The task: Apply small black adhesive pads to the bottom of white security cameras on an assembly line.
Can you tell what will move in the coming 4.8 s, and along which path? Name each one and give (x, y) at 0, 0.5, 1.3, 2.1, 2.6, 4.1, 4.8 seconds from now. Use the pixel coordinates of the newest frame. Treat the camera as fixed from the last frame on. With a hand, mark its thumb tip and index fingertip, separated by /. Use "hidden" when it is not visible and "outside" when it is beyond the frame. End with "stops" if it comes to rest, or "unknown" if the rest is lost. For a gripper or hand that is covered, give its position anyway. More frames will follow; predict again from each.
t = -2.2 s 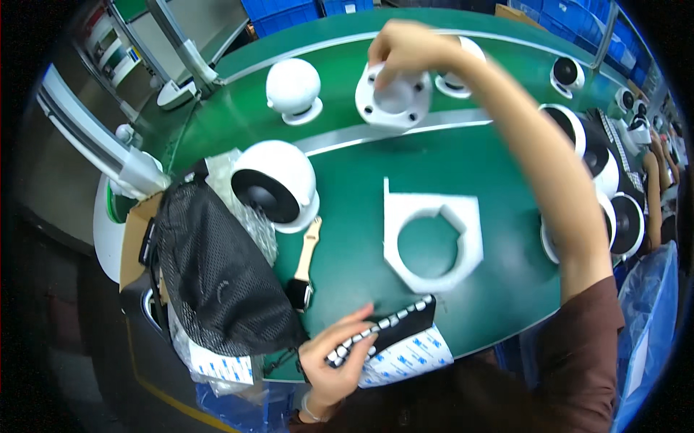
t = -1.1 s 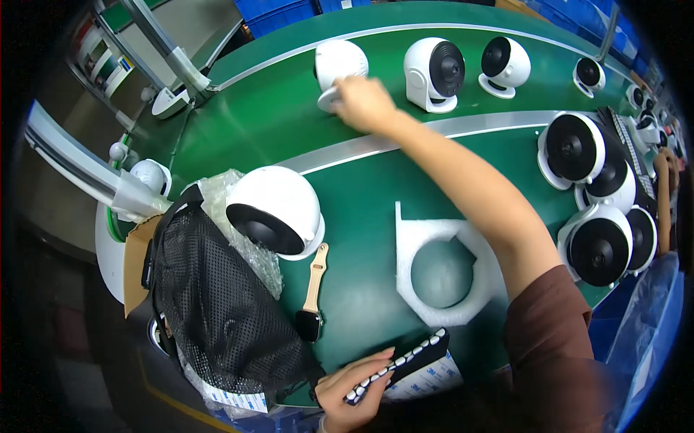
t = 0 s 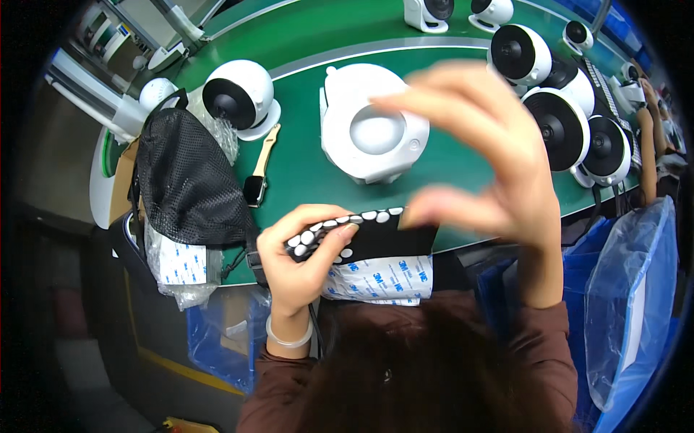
black adhesive pad sheet with 3M backing: (369, 245) (381, 233) (366, 234) (363, 236) (361, 241) (353, 214) (342, 232)
left hand: (344, 227)/(343, 216) (372, 229)/(356, 216) (356, 225)/(337, 216) (367, 229)/(367, 212) (370, 233)/(366, 216) (365, 202)/(356, 185) (338, 226)/(329, 219)
right hand: (397, 194)/(382, 101) (426, 208)/(429, 194) (417, 211)/(416, 200) (404, 212)/(403, 186) (405, 222)/(402, 210) (381, 162)/(383, 154) (392, 214)/(390, 197)

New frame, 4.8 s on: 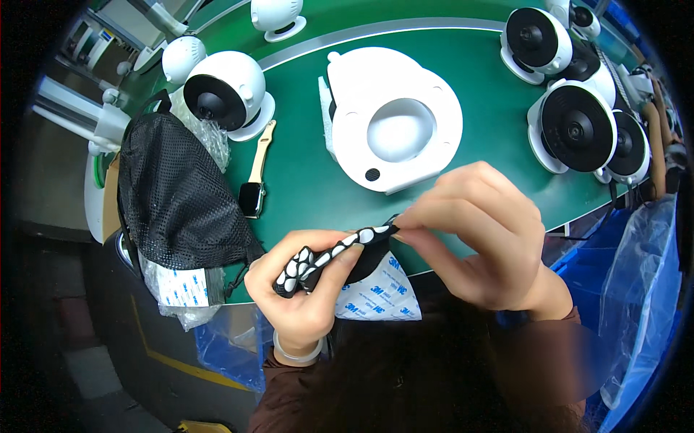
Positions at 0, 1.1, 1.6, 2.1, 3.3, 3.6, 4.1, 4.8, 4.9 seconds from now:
black adhesive pad sheet with 3M backing: (358, 258) (374, 235) (371, 235) (370, 253) (411, 272) (412, 263) (385, 226) (389, 219) (390, 218)
white spherical security camera: (395, 119) (395, 119) (391, 122) (392, 118) (383, 116) (383, 116) (380, 118) (385, 119) (386, 119)
small round black pad: hidden (447, 152) (442, 150) hidden (434, 159) stops
small round black pad: hidden hidden hidden hidden hidden hidden (444, 104) (427, 101) (429, 99)
left hand: (351, 248)/(341, 241) (367, 224)/(360, 210) (371, 227)/(361, 210) (362, 253)/(349, 235) (410, 254)/(417, 241) (406, 245)/(408, 232) (358, 222)/(352, 207) (371, 211)/(361, 194) (371, 211)/(361, 194)
right hand: (414, 232)/(415, 218) (457, 148)/(457, 143) (455, 146)/(461, 145) (437, 149)/(434, 155) (459, 251)/(460, 235) (461, 249)/(461, 238) (456, 112)/(456, 104) (443, 96)/(448, 95) (443, 96)/(451, 94)

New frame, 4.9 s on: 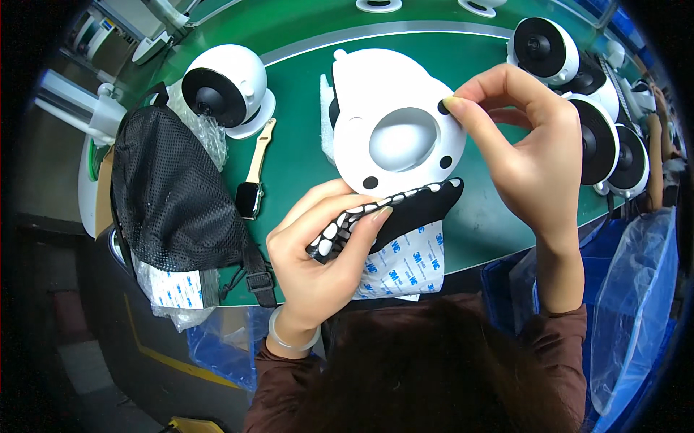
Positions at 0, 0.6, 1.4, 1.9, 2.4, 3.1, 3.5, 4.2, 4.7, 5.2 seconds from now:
black adhesive pad sheet with 3M backing: (395, 225) (393, 241) (383, 237) (377, 279) (369, 275) (357, 227) (357, 228) (324, 247) (350, 270) (351, 269)
white spherical security camera: (397, 123) (391, 120) (390, 127) (390, 127) (390, 127) (387, 114) (396, 113) (428, 30) outside outside
white spherical security camera: (378, 4) outside (478, 39) (483, 43) stops
small round black pad: (371, 183) (371, 183) (371, 183) (371, 183) (371, 183) (371, 183) (371, 183) (352, 1) hidden hidden
small round black pad: (446, 161) (446, 161) (446, 161) (446, 161) (446, 161) hidden hidden (452, 21) hidden hidden
small round black pad: (444, 107) (434, 110) (434, 110) (434, 110) (434, 110) hidden hidden outside hidden hidden
small round black pad: hidden hidden hidden hidden hidden (360, 135) (362, 134) outside hidden hidden
left hand: (375, 217)/(366, 200) (368, 240)/(362, 220) (352, 228)/(346, 213) (383, 273)/(364, 235) (369, 248)/(355, 237) (371, 211)/(359, 195) (372, 213)/(365, 193) (323, 242)/(307, 221) (356, 277)/(347, 255) (357, 275)/(349, 253)
right hand: (457, 104)/(464, 102) (415, 19)/(415, 14) (470, 86)/(476, 78) (428, 262)/(434, 247) (428, 265)/(429, 248) (387, 127)/(393, 121) (390, 127)/(399, 121) outside (366, 6)/(355, 5) (350, 33)/(351, 29)

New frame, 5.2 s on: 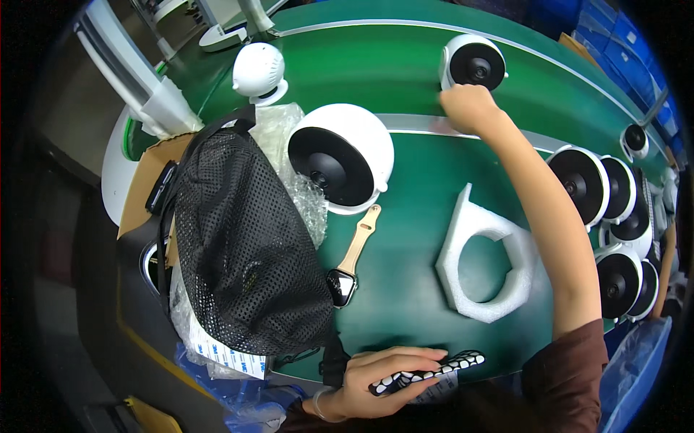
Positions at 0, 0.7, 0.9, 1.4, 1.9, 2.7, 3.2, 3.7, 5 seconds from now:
black adhesive pad sheet with 3M backing: (429, 372) (457, 372) (452, 380) (422, 369) (427, 367) (451, 385) (443, 364) (479, 353) (465, 383)
white spherical security camera: (474, 65) (514, 78) (514, 78) (514, 78) (514, 78) hidden hidden hidden hidden
white spherical security camera: (259, 73) (284, 66) (282, 60) (472, 99) (524, 291) (513, 282) (513, 282) (528, 284) (527, 286)
left hand: (431, 376)/(433, 361) (418, 401)/(426, 381) (417, 400)/(422, 385) (416, 372)/(414, 356) (419, 355)/(417, 344) (447, 370)/(440, 368) (441, 353)/(433, 350) (494, 343)/(495, 334) (464, 385)/(461, 372)
right hand: (450, 117)/(450, 110) (300, 110)/(291, 91) (310, 103)/(308, 82) (459, 31)/(486, 44) (525, 247)/(530, 233) (502, 370)/(516, 368) (499, 380)/(507, 380) (519, 312)/(523, 306) (496, 379)/(510, 366)

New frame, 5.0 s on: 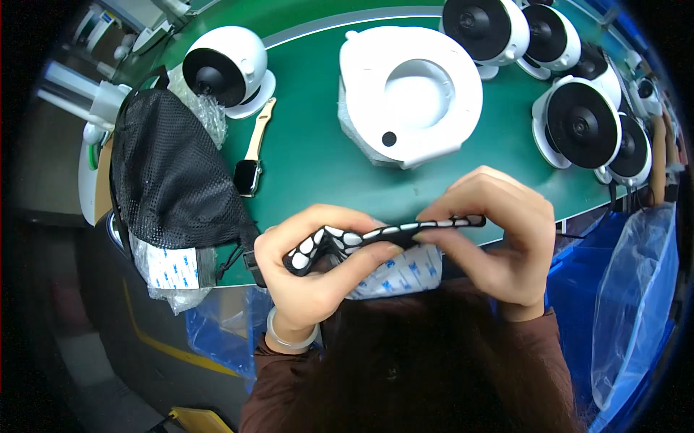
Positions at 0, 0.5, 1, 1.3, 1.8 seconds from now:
black adhesive pad sheet with 3M backing: (382, 245) (426, 238) (423, 249) (425, 250) (418, 244)
left hand: (386, 251)/(368, 227) (413, 246)/(403, 230) (403, 245)/(413, 224) (407, 239)/(421, 219) (395, 233)/(408, 207)
right hand: (431, 238)/(440, 211) (469, 226)/(474, 210) (454, 245)/(462, 219) (457, 244)/(461, 224) (452, 223)/(456, 213)

